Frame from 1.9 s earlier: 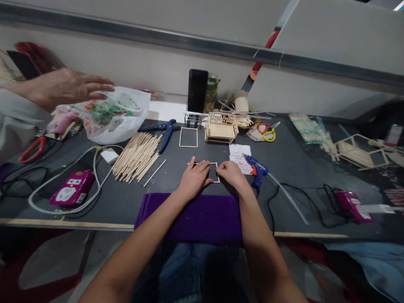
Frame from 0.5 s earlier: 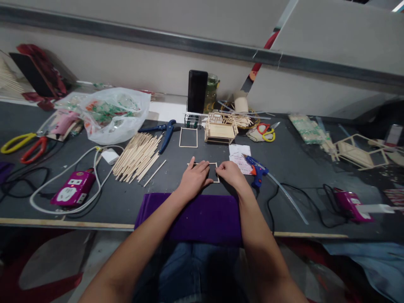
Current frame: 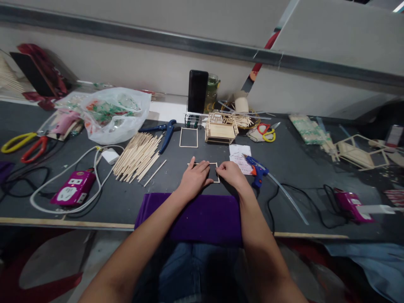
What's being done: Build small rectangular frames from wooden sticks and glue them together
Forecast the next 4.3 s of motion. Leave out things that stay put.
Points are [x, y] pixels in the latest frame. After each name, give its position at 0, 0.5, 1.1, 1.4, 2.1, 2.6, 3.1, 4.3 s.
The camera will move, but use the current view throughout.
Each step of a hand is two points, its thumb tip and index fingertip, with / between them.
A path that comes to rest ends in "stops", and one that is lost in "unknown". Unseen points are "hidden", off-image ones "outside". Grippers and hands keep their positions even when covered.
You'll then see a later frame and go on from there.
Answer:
left hand: [212, 180]/[212, 168] [212, 179]/[212, 169] [212, 179]/[212, 168] [211, 179]/[212, 168] [211, 178]/[211, 168] [210, 178]/[211, 169] [211, 177]/[211, 168] [183, 169]/[181, 175]
right hand: [218, 169]/[219, 174] [220, 167]/[221, 173] [225, 179]/[221, 180] [227, 175]/[226, 181] [275, 162]/[267, 169] [254, 171]/[250, 170] [239, 175]/[234, 174] [233, 174]/[229, 173]

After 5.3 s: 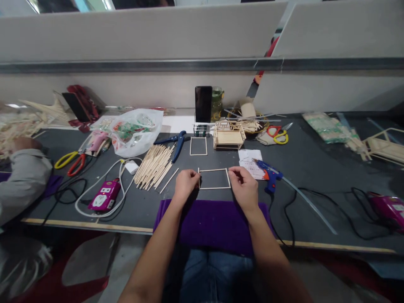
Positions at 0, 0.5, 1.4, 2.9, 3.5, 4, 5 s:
right hand: [231, 172]/[229, 172] [231, 174]/[229, 174] [229, 175]/[227, 175] [205, 169]/[206, 172] [206, 169]/[206, 172] [208, 168]/[207, 168] [221, 198]/[215, 192]

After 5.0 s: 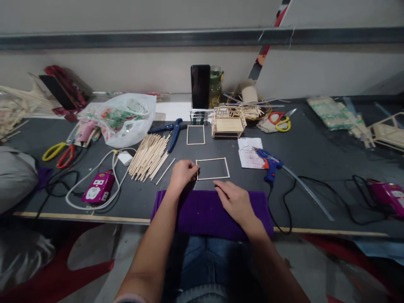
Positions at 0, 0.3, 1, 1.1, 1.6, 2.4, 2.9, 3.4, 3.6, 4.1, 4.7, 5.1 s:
blue hot glue gun: [271, 162] [271, 162] [271, 162] [271, 162] [271, 161] [282, 154] [239, 153] [216, 158] stops
right hand: [218, 188]/[213, 183] [209, 187]/[204, 178] [208, 187]/[203, 180] [208, 187]/[203, 179] [274, 173]/[274, 175] [279, 164]/[279, 163] [231, 163]/[228, 163] [214, 166]/[216, 161] stops

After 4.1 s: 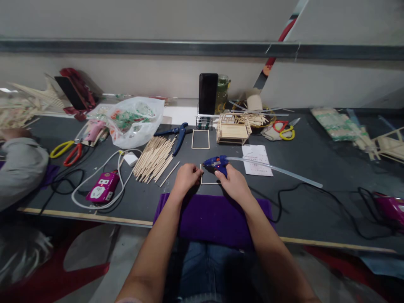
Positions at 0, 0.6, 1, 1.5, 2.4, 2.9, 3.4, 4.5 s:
blue hot glue gun: [218, 163] [218, 164] [219, 164] [219, 164] [234, 177] [224, 184] stops
right hand: [218, 172]/[220, 167] [218, 172]/[220, 167] [218, 172]/[220, 168] [219, 172]/[221, 168] [232, 185]/[231, 178] [224, 193]/[222, 185] stops

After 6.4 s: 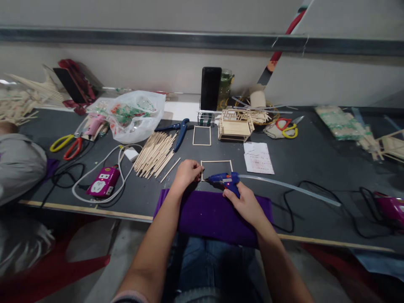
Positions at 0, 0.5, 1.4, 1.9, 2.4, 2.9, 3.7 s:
blue hot glue gun: [227, 180] [244, 175] [279, 165] stops
right hand: [226, 189]/[224, 181] [241, 184]/[237, 187] [250, 159]/[248, 160] [209, 159]/[209, 161] stops

